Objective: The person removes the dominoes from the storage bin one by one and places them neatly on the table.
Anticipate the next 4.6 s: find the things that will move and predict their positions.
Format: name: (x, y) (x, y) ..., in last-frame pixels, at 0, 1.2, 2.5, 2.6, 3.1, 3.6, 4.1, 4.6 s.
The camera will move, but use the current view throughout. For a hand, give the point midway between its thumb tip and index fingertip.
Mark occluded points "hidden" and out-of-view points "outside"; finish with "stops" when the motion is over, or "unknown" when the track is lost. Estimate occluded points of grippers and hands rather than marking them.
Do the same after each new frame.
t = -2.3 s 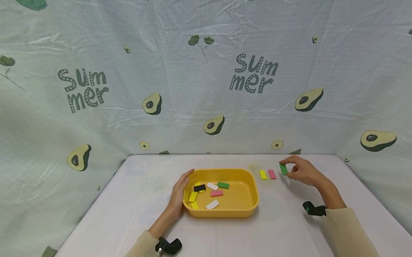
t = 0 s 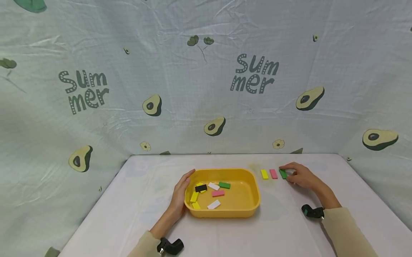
right hand: (281, 174) (278, 169) (234, 173) (229, 175) (217, 187) (215, 195) (216, 197) (217, 199)

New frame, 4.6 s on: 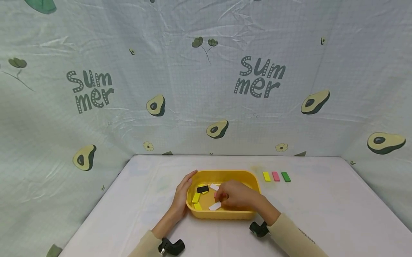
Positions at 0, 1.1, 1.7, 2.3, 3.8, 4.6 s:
white domino: (215, 206) (218, 202) (224, 188) (241, 171) (293, 167) (297, 173)
right hand: (216, 203) (219, 200) (225, 188) (242, 172) (293, 169) (296, 174)

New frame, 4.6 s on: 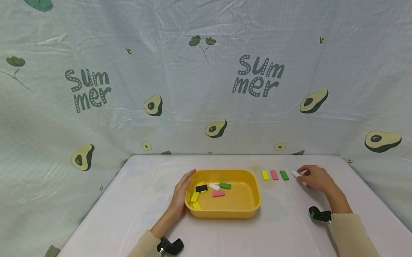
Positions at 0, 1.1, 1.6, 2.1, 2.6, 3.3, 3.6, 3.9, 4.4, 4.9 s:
right hand: (296, 175) (291, 178) (292, 179) (291, 177) (296, 176) (280, 165) (272, 164) (260, 166) (239, 174) (213, 180)

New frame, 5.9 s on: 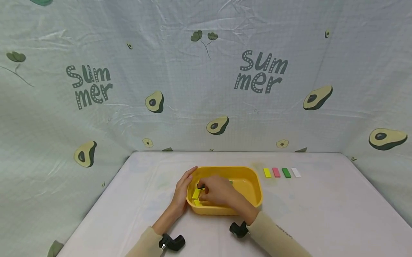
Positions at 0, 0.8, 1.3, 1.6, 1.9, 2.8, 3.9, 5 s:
yellow domino: (198, 203) (205, 202) (207, 200) (206, 199) (207, 199) (209, 197) (216, 183) (246, 170)
right hand: (196, 193) (203, 193) (204, 198) (205, 200) (205, 200) (205, 200) (211, 186) (242, 173)

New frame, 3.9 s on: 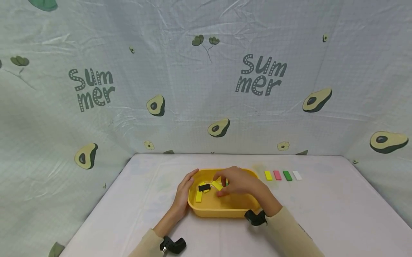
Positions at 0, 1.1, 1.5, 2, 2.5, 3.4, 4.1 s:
yellow domino: (218, 186) (247, 173) (259, 171) (272, 168) (285, 166) (305, 167) (308, 174)
right hand: (213, 188) (244, 176) (255, 174) (268, 170) (281, 169) (301, 169) (305, 176)

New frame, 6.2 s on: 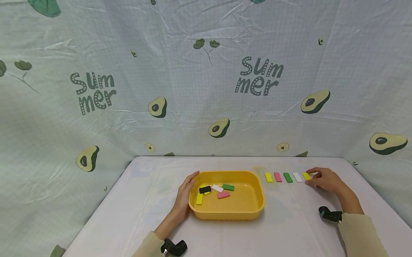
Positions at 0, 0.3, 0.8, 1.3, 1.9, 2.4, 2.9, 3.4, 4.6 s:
right hand: (304, 177) (304, 177) (305, 178) (305, 170) (291, 162) (274, 162) (257, 167) (241, 172) (226, 185)

